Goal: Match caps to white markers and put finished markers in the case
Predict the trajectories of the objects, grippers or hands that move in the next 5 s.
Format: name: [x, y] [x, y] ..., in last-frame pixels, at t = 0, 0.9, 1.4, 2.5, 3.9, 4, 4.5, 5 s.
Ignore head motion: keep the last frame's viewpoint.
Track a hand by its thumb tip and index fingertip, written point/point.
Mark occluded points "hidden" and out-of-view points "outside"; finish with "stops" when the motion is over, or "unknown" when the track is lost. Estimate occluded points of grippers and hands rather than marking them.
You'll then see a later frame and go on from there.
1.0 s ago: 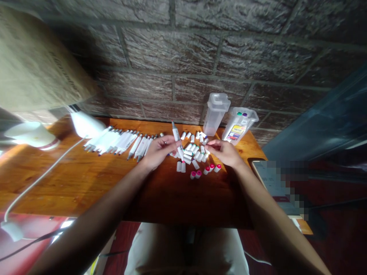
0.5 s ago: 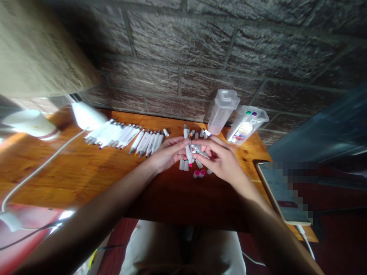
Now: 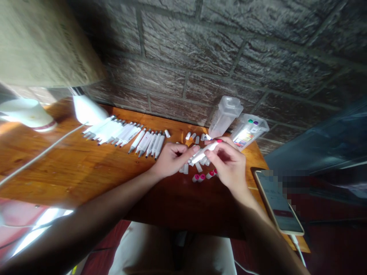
white marker with pink tip: [204, 152] [195, 145] [193, 140] [180, 129] stops
white cap with pale pink end: hidden [229, 144] [216, 155] stops
left hand: [198, 148]/[184, 165] [201, 155]/[198, 152] [199, 153]/[193, 148] [189, 136]/[181, 135] [184, 135]/[179, 134] stops
right hand: [206, 152]/[205, 147] [228, 142]/[227, 137] [213, 154]/[212, 152] [216, 149]/[215, 152] [220, 145]/[212, 141] [219, 145]/[211, 141] [208, 152]/[200, 152] [196, 155]/[193, 160]

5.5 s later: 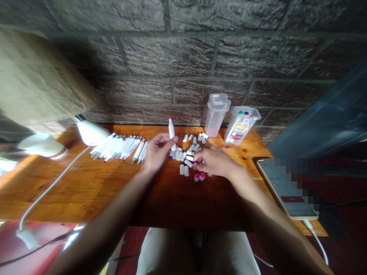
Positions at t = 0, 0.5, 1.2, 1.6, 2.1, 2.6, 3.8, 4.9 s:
white marker with pink tip: [172, 134] [165, 131] [164, 131] [165, 130] [164, 132] [174, 136] [185, 149] [193, 153]
white cap with pale pink end: [215, 152] [215, 152] [215, 152] [215, 152] [215, 152] [215, 152] [215, 146] [209, 147]
left hand: [178, 138]/[175, 139] [170, 133]/[169, 135] [169, 133]/[168, 135] [170, 133]/[169, 136] [169, 133]/[168, 135] [179, 139]/[177, 140] [189, 153]/[187, 149] [194, 165]/[189, 156]
right hand: [197, 166]/[198, 168] [194, 161]/[192, 159] [194, 156]/[190, 159] [177, 173]/[185, 168] [190, 151]/[191, 150] [221, 152]/[215, 144] [208, 153]/[207, 147] [200, 156]/[199, 148]

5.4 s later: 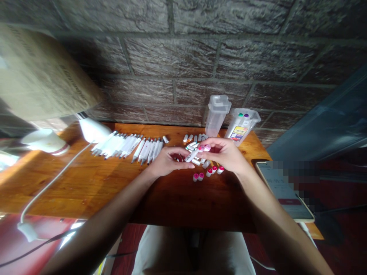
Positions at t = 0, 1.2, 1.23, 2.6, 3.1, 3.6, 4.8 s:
white marker with pink tip: [192, 155] [184, 145] [183, 143] [190, 153] [189, 154] [189, 153] [186, 145]
white cap with pale pink end: [207, 148] [219, 152] [218, 154] hidden hidden hidden [219, 151]
white cap with pale pink end: [201, 148] [214, 152] [214, 153] hidden hidden hidden [214, 151]
white cap with magenta end: [201, 176] [201, 176] [201, 176] [202, 143] [199, 150] [199, 151] [194, 176]
left hand: [194, 167]/[192, 159] [189, 153]/[188, 148] [188, 152]/[187, 147] [193, 163]/[194, 153] [192, 160]/[191, 153] [191, 159]/[193, 152] [189, 153]/[187, 144]
right hand: [198, 158]/[198, 149] [215, 158]/[214, 147] [212, 163]/[211, 152] [197, 152]/[197, 145] [195, 156]/[195, 149] [195, 157]/[192, 149] [195, 181]/[191, 179]

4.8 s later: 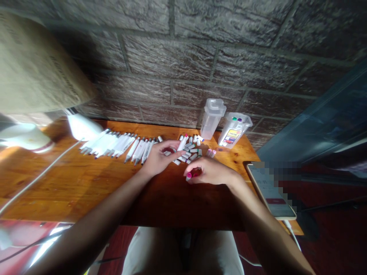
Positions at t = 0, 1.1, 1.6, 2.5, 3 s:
bunch of red-ended white caps: hidden [210, 171] [206, 169] [205, 163] [203, 161]
right hand: [189, 181]/[185, 180] [210, 179]/[203, 173] [209, 176]/[200, 173] [201, 170]/[198, 168] [199, 169]/[195, 165]

